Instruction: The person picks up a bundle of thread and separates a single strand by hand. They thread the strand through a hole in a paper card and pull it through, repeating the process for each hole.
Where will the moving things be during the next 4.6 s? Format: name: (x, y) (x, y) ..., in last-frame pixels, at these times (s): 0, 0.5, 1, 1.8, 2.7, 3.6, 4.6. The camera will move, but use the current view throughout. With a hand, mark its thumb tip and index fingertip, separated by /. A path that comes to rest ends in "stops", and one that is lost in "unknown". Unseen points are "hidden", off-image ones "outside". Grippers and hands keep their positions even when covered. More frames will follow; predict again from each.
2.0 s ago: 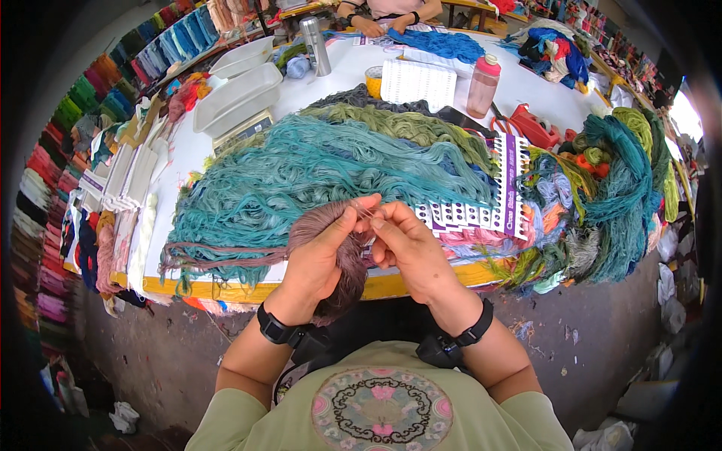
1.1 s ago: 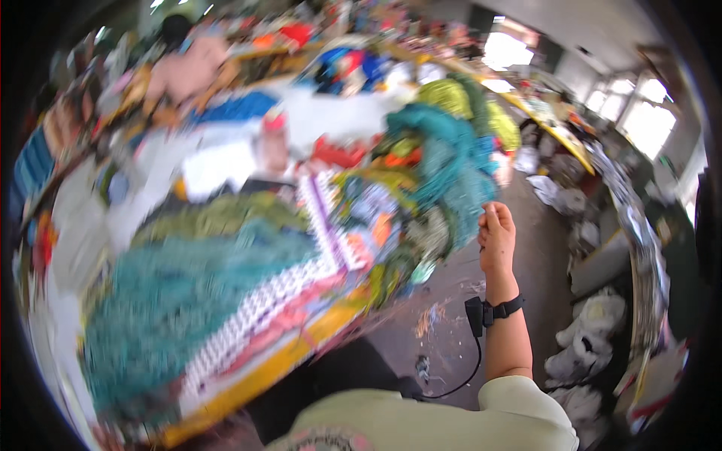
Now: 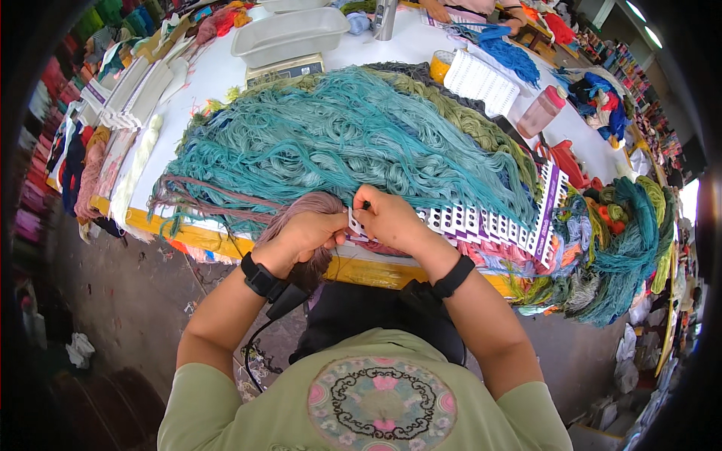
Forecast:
mauve thread bundle: (307, 225) (289, 231) (317, 227) (234, 212) (363, 230) (381, 235) (384, 230)
mauve thread strand: (342, 239) (332, 219) (356, 224) (307, 215) hidden hidden hidden
left hand: (343, 219)/(342, 230) (319, 206)/(324, 215) (363, 221)/(362, 226) (261, 173)/(282, 185) (397, 201)/(409, 204) (416, 201)/(434, 198) (421, 215)/(432, 213)
right hand: (357, 214)/(361, 209) (360, 221)/(365, 220) (357, 211)/(358, 207) (357, 228)/(364, 228) (419, 220)/(411, 220) (417, 226)/(416, 221) (448, 224)/(440, 225)

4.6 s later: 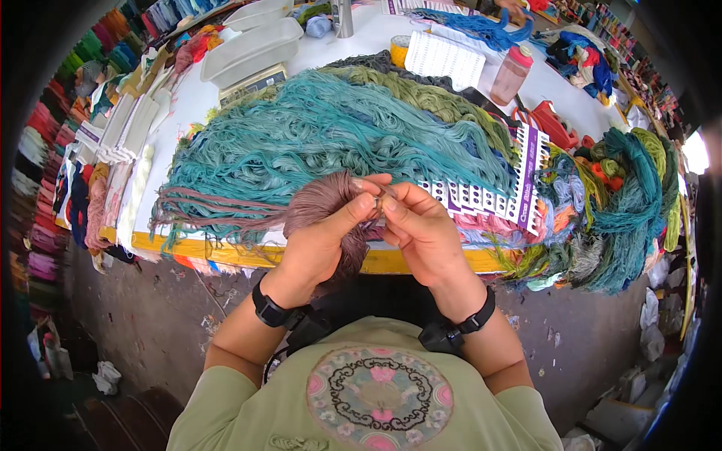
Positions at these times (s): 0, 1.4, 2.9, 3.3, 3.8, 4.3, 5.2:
mauve thread bundle: (329, 214) (285, 218) (285, 224) (254, 218) (170, 218) (319, 217) (325, 213)
mauve thread strand: (378, 203) (330, 225) (328, 217) (303, 204) (263, 204) hidden hidden
left hand: (363, 194)/(376, 191) (329, 210)/(329, 217) (309, 198)/(330, 201) (279, 197)/(274, 208) (186, 179)/(197, 188) (331, 167)/(366, 166) (343, 172)/(376, 175)
right hand: (394, 199)/(388, 202) (346, 204)/(348, 200) (336, 208)/(344, 204) (338, 206)/(347, 211) (339, 214)/(348, 215) (343, 201)/(342, 197) (365, 199)/(362, 196)

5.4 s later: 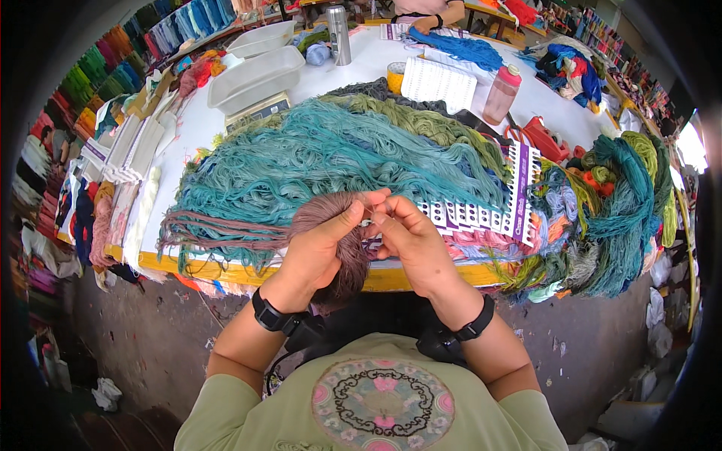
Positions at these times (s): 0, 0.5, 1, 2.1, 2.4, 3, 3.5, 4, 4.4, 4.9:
mauve thread bundle: (336, 235) (254, 246) (255, 252) (290, 246) (314, 240) (180, 247) (310, 238) (331, 237) stops
mauve thread strand: (369, 212) (369, 247) hidden (333, 227) (350, 231) (260, 222) hidden hidden hidden hidden
left hand: (359, 201)/(382, 197) (218, 199)/(228, 203) (266, 219)/(281, 214) (317, 221)/(324, 229) (351, 233)/(360, 237) (158, 195)/(168, 198) (305, 189)/(349, 188) (342, 192)/(373, 192) (332, 188)/(373, 190) (352, 195)/(375, 190)
right hand: (378, 214)/(373, 214) (528, 217)/(522, 212) (477, 223)/(473, 222) (360, 229)/(362, 231) (353, 228)/(356, 222) (354, 247)/(362, 238) (342, 223)/(339, 215) (358, 219)/(355, 218) (368, 212)/(363, 212) (373, 209)/(370, 210)

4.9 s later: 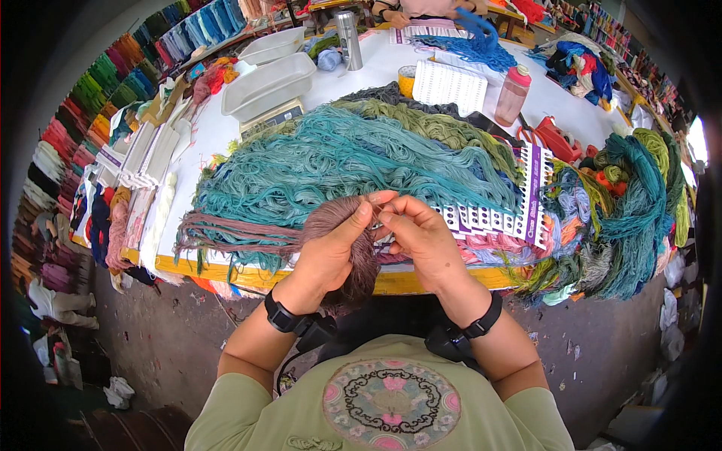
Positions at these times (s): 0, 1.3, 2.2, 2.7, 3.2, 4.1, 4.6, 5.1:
mauve thread bundle: (347, 239) (198, 266) (336, 242) (319, 245) (299, 244) (349, 237) stops
mauve thread strand: (377, 214) (459, 301) (371, 234) (359, 230) (348, 225) hidden hidden hidden
left hand: (364, 201)/(387, 196) (157, 229)/(165, 220) (368, 234)/(370, 240) (343, 218)/(350, 224) (325, 215)/(321, 227) (345, 189)/(390, 192) (369, 197)/(394, 200) (372, 195)/(390, 200)
right hand: (386, 214)/(383, 215) (655, 265)/(655, 262) (378, 229)/(383, 224) (380, 232)/(383, 229) (378, 231)/(382, 231) (372, 226)/(369, 219) (392, 220)/(388, 218) (404, 210)/(399, 210)

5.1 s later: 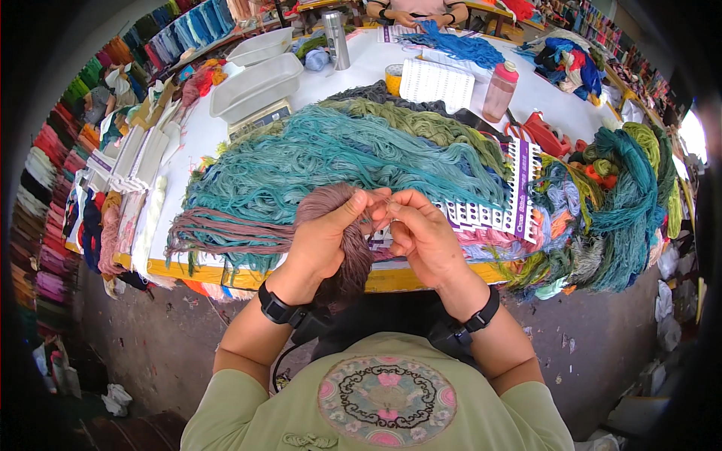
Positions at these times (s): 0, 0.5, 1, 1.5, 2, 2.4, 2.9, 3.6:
mauve thread bundle: (343, 231) (337, 237) (343, 242) (346, 236) (234, 266) (277, 247) (338, 240) (313, 241)
mauve thread strand: hidden hidden hidden (382, 212) (504, 269) (445, 257) (371, 224) (352, 221)
left hand: (361, 192)/(380, 197) (353, 203)/(360, 195) (358, 206)/(362, 201) (367, 202)/(375, 209) (187, 220)/(193, 215) (312, 213)/(323, 212) (367, 216)/(369, 224) (335, 212)/(341, 222)
right hand: (394, 206)/(389, 206) (362, 214)/(359, 215) (366, 214)/(364, 220) (400, 207)/(393, 208) (603, 234)/(602, 231) (471, 216)/(469, 212) (380, 222)/(382, 216) (381, 220)/(383, 222)

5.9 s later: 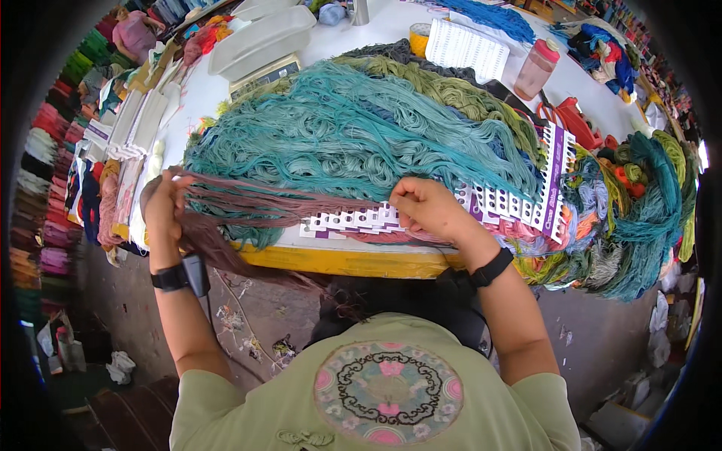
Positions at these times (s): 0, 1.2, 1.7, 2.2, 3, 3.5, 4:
mauve thread bundle: (190, 223) (357, 231) (360, 229) (359, 228) (367, 225) (370, 222) (360, 235)
left hand: (164, 169)/(177, 171) (361, 172)/(410, 181) (362, 171)/(413, 180) (369, 173)/(411, 180) (393, 190)/(417, 185) (389, 182)/(418, 186) (365, 178)/(401, 194)
right hand: (395, 199)/(396, 206) (391, 211)/(385, 207) (394, 210)/(390, 212) (406, 210)/(403, 208) (415, 209)/(412, 209) (421, 206)/(414, 208) (452, 203)/(447, 202)

